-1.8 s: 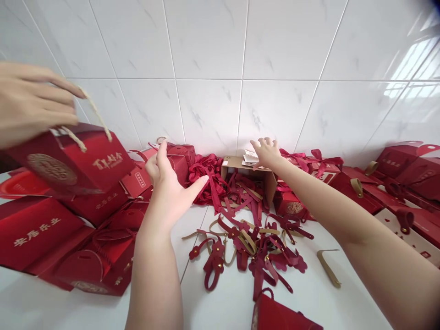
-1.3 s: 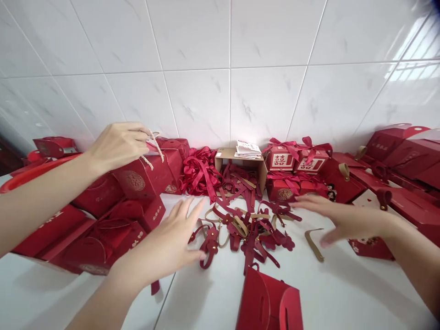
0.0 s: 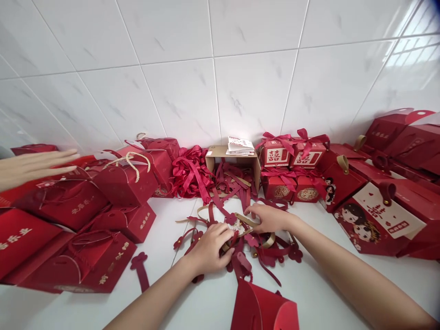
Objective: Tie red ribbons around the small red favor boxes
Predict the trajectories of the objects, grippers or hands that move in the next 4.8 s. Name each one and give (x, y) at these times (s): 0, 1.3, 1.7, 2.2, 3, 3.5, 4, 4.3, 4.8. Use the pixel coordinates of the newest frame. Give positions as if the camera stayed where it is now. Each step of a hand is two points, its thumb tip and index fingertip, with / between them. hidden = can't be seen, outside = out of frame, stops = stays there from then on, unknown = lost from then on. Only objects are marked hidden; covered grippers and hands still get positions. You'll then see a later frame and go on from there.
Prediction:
bunch of dark red and gold straps: (241, 243) (244, 240) (242, 241) (239, 245) (231, 242) (228, 239) (227, 232) (225, 200) (236, 183)
small white printed card: (241, 223) (246, 121) (240, 144) (240, 144) hidden hidden hidden hidden hidden
dark red strap with flower-shaped end: (141, 270) (141, 270) (141, 270) (147, 285) hidden hidden hidden hidden hidden
left hand: (231, 249)/(233, 245) (232, 251)/(236, 243) (233, 244)/(235, 233) (161, 294)/(157, 253) (217, 270)/(205, 223) (204, 252)/(199, 216) (229, 268)/(213, 206) (229, 208)/(223, 188) (248, 172)/(237, 158)
right hand: (254, 231)/(246, 219) (258, 132)/(253, 131) (258, 162)/(251, 156) (325, 276)/(308, 221) (262, 265)/(252, 220) (266, 247)/(255, 206) (241, 248)/(232, 208) (231, 206)/(226, 194) (254, 179)/(251, 181)

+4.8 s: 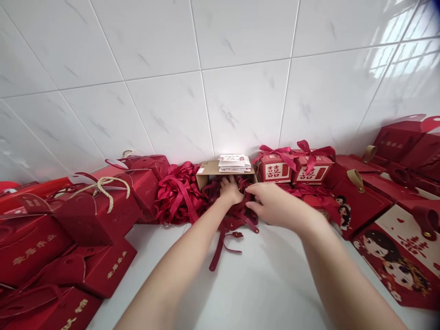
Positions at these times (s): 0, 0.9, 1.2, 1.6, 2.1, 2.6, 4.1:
bunch of dark red and gold straps: (234, 204) (226, 215) (224, 211) stops
left hand: (246, 191)/(233, 174) (222, 252)/(217, 234) (220, 239)/(217, 231) (219, 228)/(214, 232) (221, 230)/(219, 229) (209, 231)/(208, 230) (203, 229)/(204, 220)
right hand: (252, 205)/(249, 206) (235, 255)/(228, 232) (225, 230)/(226, 225) (221, 198)/(217, 198) (218, 222)/(216, 221) (223, 205)/(220, 193) (236, 232)/(238, 220)

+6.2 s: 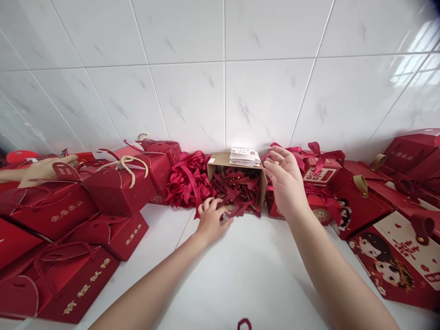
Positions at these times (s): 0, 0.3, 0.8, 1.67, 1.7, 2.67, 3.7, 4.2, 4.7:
short red leather strap: hidden (218, 213) (234, 219) (242, 248) (242, 247) (235, 239) (250, 233) (228, 205) (233, 193)
left hand: (231, 218)/(229, 217) (222, 200)/(221, 202) (218, 193)/(208, 191) (230, 221)/(236, 214) (230, 221)/(235, 214) (210, 211)/(215, 218) unknown
right hand: (266, 162)/(272, 148) (261, 164)/(262, 153) (230, 200)/(223, 197) (236, 229)/(237, 226) (236, 229)/(236, 226) (231, 230)/(222, 215) (255, 222)/(250, 209) (256, 200)/(259, 194) (266, 194)/(267, 184)

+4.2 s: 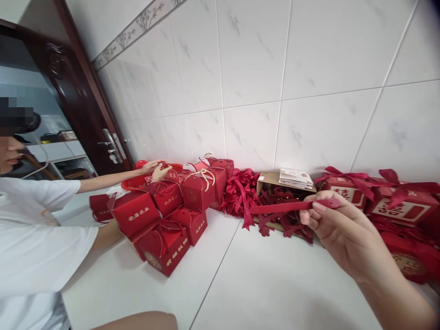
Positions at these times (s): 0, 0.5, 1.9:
short red leather strap: (292, 207) (296, 199) (306, 229)
right hand: (318, 205)/(320, 202) (328, 202)/(327, 196) (301, 222)/(301, 219)

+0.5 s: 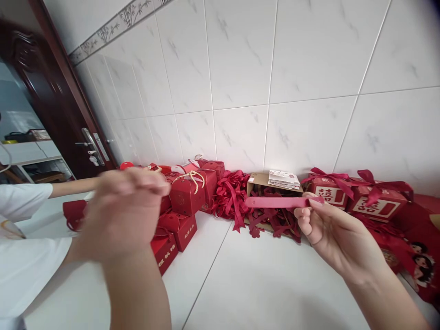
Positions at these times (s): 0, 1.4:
short red leather strap: (282, 202) (291, 232)
left hand: (149, 190)/(163, 188) (279, 220)/(292, 218)
right hand: (311, 204)/(311, 198) (287, 225)/(287, 222)

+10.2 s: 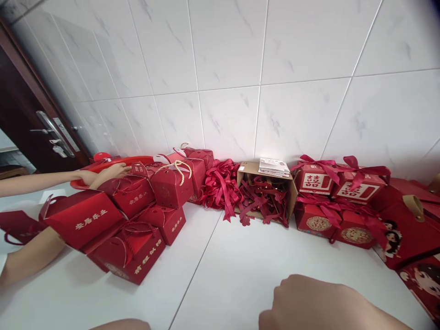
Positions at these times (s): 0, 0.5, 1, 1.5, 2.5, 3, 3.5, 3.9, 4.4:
small red favor box with red cord handle: hidden (254, 263) (260, 259) (259, 262) (263, 257) stops
red satin ribbon: hidden hidden hidden hidden (226, 196) (253, 206) (271, 218) (290, 201) (263, 196)
right hand: outside (272, 234)/(290, 255) (274, 230)/(265, 229) (274, 261)/(270, 254) (271, 217)/(267, 223) (270, 208)/(259, 187) (281, 218)/(275, 216) (330, 182)/(330, 187) (339, 163)/(337, 166)

